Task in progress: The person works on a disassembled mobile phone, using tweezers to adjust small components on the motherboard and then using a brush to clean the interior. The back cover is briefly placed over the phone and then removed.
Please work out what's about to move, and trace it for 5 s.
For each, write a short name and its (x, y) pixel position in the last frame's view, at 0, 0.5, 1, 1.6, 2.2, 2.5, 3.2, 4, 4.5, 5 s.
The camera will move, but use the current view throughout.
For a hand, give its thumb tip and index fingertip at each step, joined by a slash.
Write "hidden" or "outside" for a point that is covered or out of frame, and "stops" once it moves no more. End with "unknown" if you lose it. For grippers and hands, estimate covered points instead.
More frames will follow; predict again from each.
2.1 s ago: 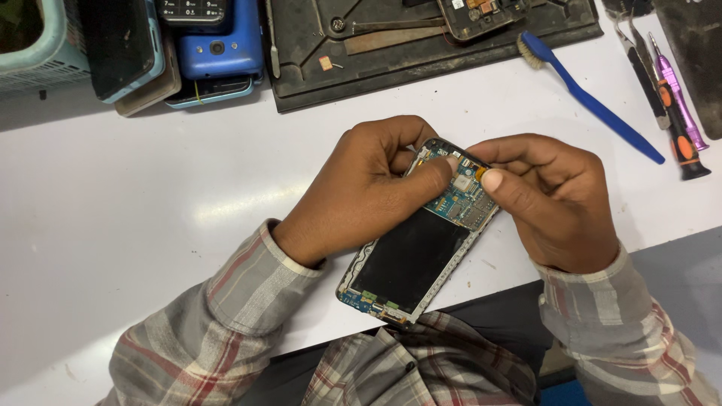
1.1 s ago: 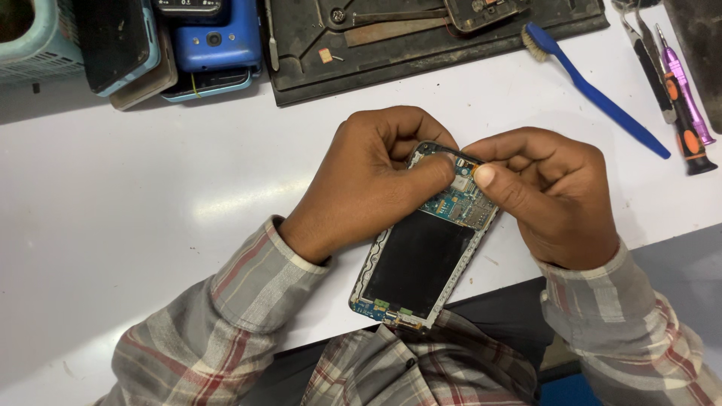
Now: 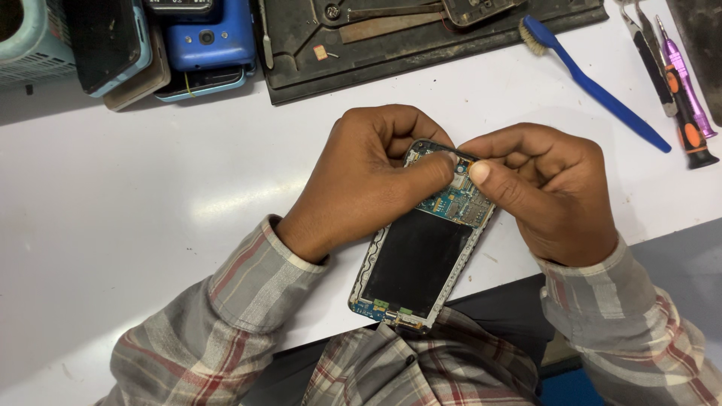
disassembled smartphone: (423, 235) (432, 256) (431, 269) (446, 261) (435, 276) (442, 230) (483, 215) (466, 184) (457, 175) (464, 176)
left hand: (451, 164)/(447, 156) (460, 184)/(458, 177) (451, 208)/(452, 203) (435, 194)/(448, 223) (415, 236)/(432, 236) (388, 207)/(399, 170) (406, 201)/(416, 182) (434, 267)/(437, 196) (430, 247)/(429, 190) (436, 246)/(437, 191)
right hand: (481, 170)/(467, 154) (493, 193)/(478, 175) (480, 212)/(467, 195) (525, 203)/(505, 185) (517, 222)/(491, 197) (494, 259)/(472, 209) (653, 224)/(530, 196) (505, 253)/(481, 221) (474, 242)/(460, 225) (473, 237)/(464, 225)

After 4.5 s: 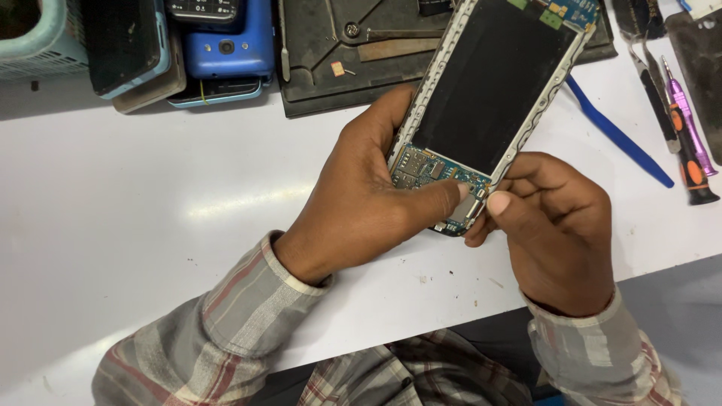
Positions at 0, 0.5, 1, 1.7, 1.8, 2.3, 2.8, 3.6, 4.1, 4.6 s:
disassembled smartphone: (492, 107) (499, 111) (502, 113) (500, 112) (501, 112) (511, 116) (507, 116) (499, 107) (501, 106) (494, 105)
left hand: (457, 193)/(459, 121) (463, 193)/(468, 123) (467, 195)/(471, 126) (464, 192)/(469, 124) (464, 195)/(469, 124) (470, 196)/(467, 143) (466, 196)/(468, 140) (467, 196)/(463, 137) (465, 197)/(463, 136) (463, 195)/(466, 111)
right hand: (503, 197)/(486, 179) (500, 194)/(490, 180) (499, 197)/(492, 185) (502, 197)/(490, 183) (502, 197)/(488, 184) (498, 198)/(489, 187) (499, 196)/(490, 189) (506, 198)/(491, 189) (508, 198)/(491, 189) (520, 192)/(500, 189)

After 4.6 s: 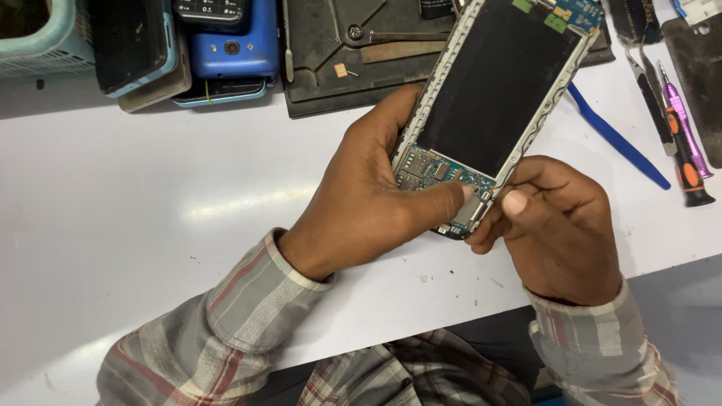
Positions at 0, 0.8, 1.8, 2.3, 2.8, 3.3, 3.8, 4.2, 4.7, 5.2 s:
disassembled smartphone: (495, 108) (493, 108) (497, 110) (497, 112) (497, 113) (499, 113) (503, 112) (509, 112) stops
left hand: (463, 196)/(467, 114) (460, 194)/(462, 115) (462, 193)/(466, 123) (457, 197)/(457, 141) (457, 197)/(459, 131) (463, 198)/(465, 128) (467, 198)/(466, 135) (474, 197)/(470, 139) stops
right hand: (519, 195)/(500, 191) (503, 194)/(490, 189) (498, 201)/(488, 189) (491, 199)/(481, 189) (491, 199)/(486, 194) (495, 200)/(486, 191) (498, 200)/(489, 190) (501, 199)/(492, 187) (498, 202)/(491, 188) (496, 203)/(489, 189)

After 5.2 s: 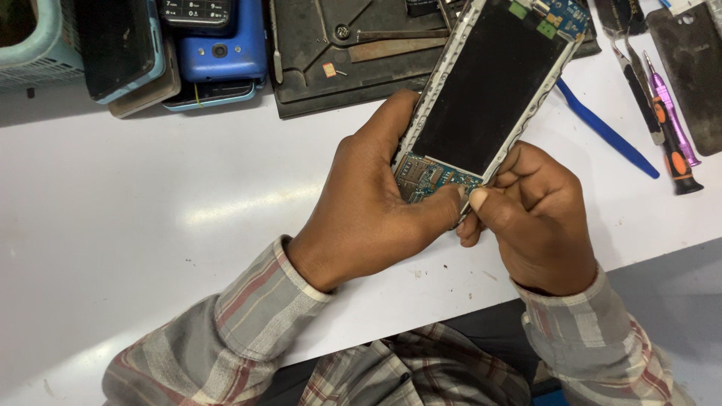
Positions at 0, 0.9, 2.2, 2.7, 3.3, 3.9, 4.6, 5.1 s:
disassembled smartphone: (490, 109) (486, 107) (477, 105) (476, 108) (474, 105) (450, 111) (405, 51) (339, 84)
left hand: (458, 191)/(456, 133) (453, 191)/(454, 125) (449, 190)/(449, 117) (449, 193)/(450, 118) (451, 190)/(449, 117) (431, 184)/(430, 121) (409, 131)/(392, 67) (366, 155)/(345, 88)
right hand: (483, 195)/(476, 181) (504, 182)/(486, 183) (497, 183)/(492, 160) (496, 180)/(491, 162) (493, 181)/(511, 158) (464, 188)/(464, 173) (480, 179)/(477, 149) (655, 101)/(666, 80)

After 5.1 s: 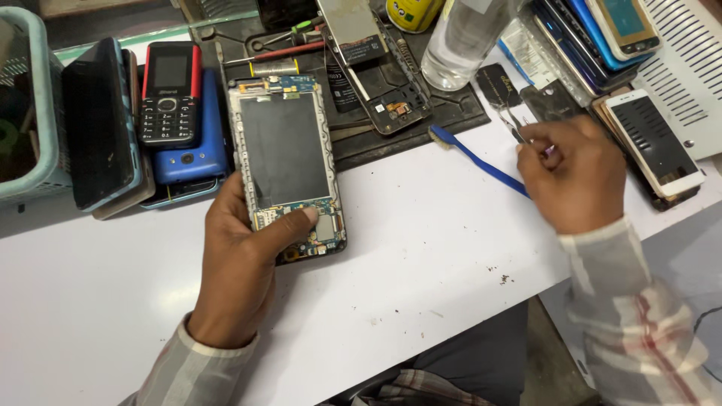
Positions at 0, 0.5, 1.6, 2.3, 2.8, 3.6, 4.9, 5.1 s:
disassembled smartphone: (287, 167) (320, 177) (329, 165) (331, 167) (341, 171) stops
curved tweezers with black grip: (517, 131) (516, 134) (442, 207) (473, 179) (457, 216) (454, 221) stops
left hand: (312, 215)/(292, 168) (336, 230)/(319, 178) (340, 222)/(323, 167) (340, 222)/(325, 169) (345, 228)/(334, 174) (344, 233)/(335, 176) stops
right hand: (523, 150)/(526, 135) (514, 141)/(523, 132) (455, 211)/(436, 186) (453, 192)/(451, 173) (420, 224)/(429, 204) (416, 228)/(423, 216) stops

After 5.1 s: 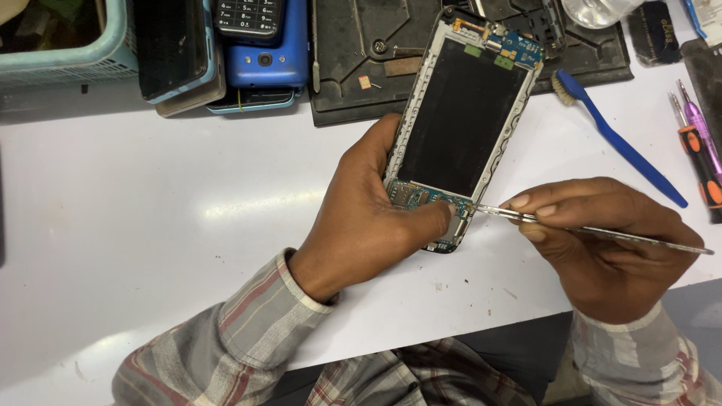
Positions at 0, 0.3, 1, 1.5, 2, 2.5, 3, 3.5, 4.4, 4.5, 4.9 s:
disassembled smartphone: (461, 132) (461, 133) (461, 140) (472, 133) (477, 131) (478, 128) (463, 130) (445, 135) (445, 142) (445, 142) (447, 152)
curved tweezers with black grip: (592, 229) (589, 232) (609, 194) (522, 216) (516, 214) (511, 211) (505, 215) (521, 206) (515, 214) (515, 214) (525, 214)
left hand: (446, 214)/(444, 140) (458, 211)/(445, 143) (459, 215)/(447, 146) (463, 212)/(446, 156) (430, 226)/(433, 160) (418, 224)/(418, 156) (414, 221)/(413, 152) (422, 222)/(419, 150) (431, 228)/(424, 157) (428, 228)/(424, 158) (423, 232)/(427, 149)
right hand: (528, 223)/(547, 209) (526, 222)/(543, 211) (573, 189)/(567, 179) (475, 218)/(477, 214) (471, 217)/(472, 212) (463, 210)/(465, 210) (457, 214)/(461, 215) (489, 206)/(476, 208) (470, 219)/(470, 210) (470, 219)/(470, 211) (492, 218)/(481, 214)

